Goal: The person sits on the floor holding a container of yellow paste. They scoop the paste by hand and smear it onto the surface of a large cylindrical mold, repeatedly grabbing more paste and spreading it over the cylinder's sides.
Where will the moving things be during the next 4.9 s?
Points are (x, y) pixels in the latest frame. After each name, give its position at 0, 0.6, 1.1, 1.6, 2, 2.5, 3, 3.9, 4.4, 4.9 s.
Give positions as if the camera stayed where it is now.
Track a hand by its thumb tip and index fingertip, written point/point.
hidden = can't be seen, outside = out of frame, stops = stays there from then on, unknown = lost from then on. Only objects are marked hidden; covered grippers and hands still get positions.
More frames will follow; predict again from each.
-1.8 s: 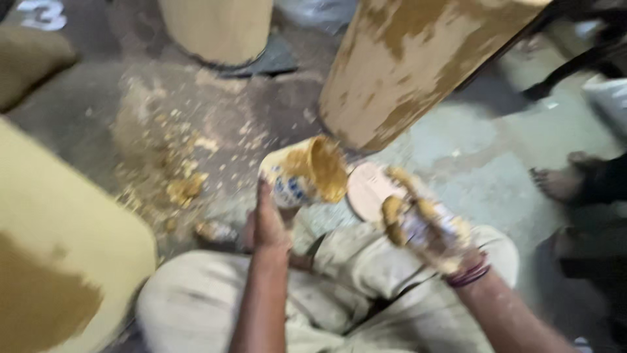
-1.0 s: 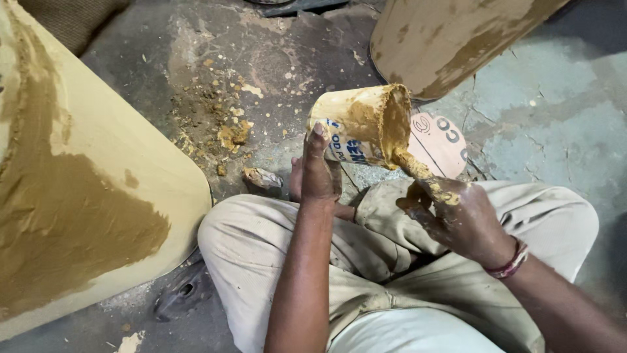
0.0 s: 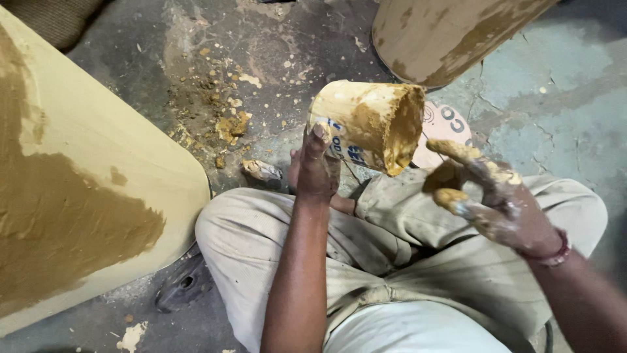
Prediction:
yellow paste container with blue lettering: (368, 126) (374, 133) (342, 109) (338, 103) (345, 103) (348, 105) (348, 108) (350, 112) (356, 115) (355, 115)
left hand: (315, 131)/(328, 110) (330, 134)/(334, 103) (300, 122)/(309, 102) (298, 108)/(307, 86) (308, 105)/(324, 77) (311, 108)/(324, 76) (310, 110)/(323, 74) (310, 113)/(325, 78) (318, 113)/(331, 83) (318, 115)/(331, 83)
right hand: (445, 203)/(429, 151) (424, 223)/(416, 185) (562, 113)/(525, 74) outside outside outside outside outside outside outside

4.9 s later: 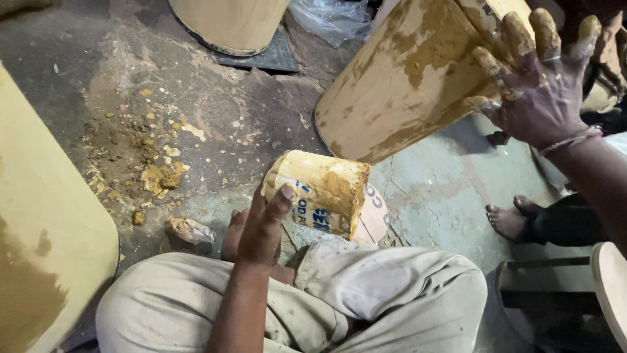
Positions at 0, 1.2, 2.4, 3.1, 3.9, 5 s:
yellow paste container with blue lettering: (317, 192) (299, 196) (311, 206) (315, 209) (321, 218) (299, 192)
left hand: (288, 190)/(294, 159) (240, 192)/(266, 172) (299, 225)/(283, 169) (300, 225)/(285, 175) (309, 234)/(295, 180) (258, 194)/(268, 179)
right hand: (470, 101)/(476, 45) (393, 236)/(387, 205) (325, 208)/(318, 199) (340, 219)/(334, 200) (323, 219)/(315, 207) (360, 216)/(366, 204)

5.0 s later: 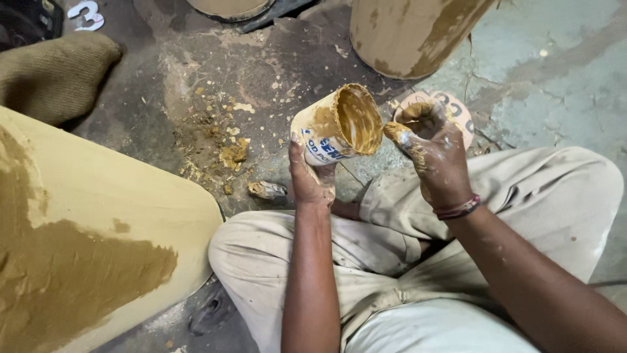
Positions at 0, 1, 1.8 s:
yellow paste container with blue lettering: (337, 126) (334, 114) (333, 106)
left hand: (293, 141)/(308, 123) (289, 129)/(308, 113) (293, 122)/(312, 104)
right hand: (395, 131)/(401, 115) (499, 40)/(466, 20) outside

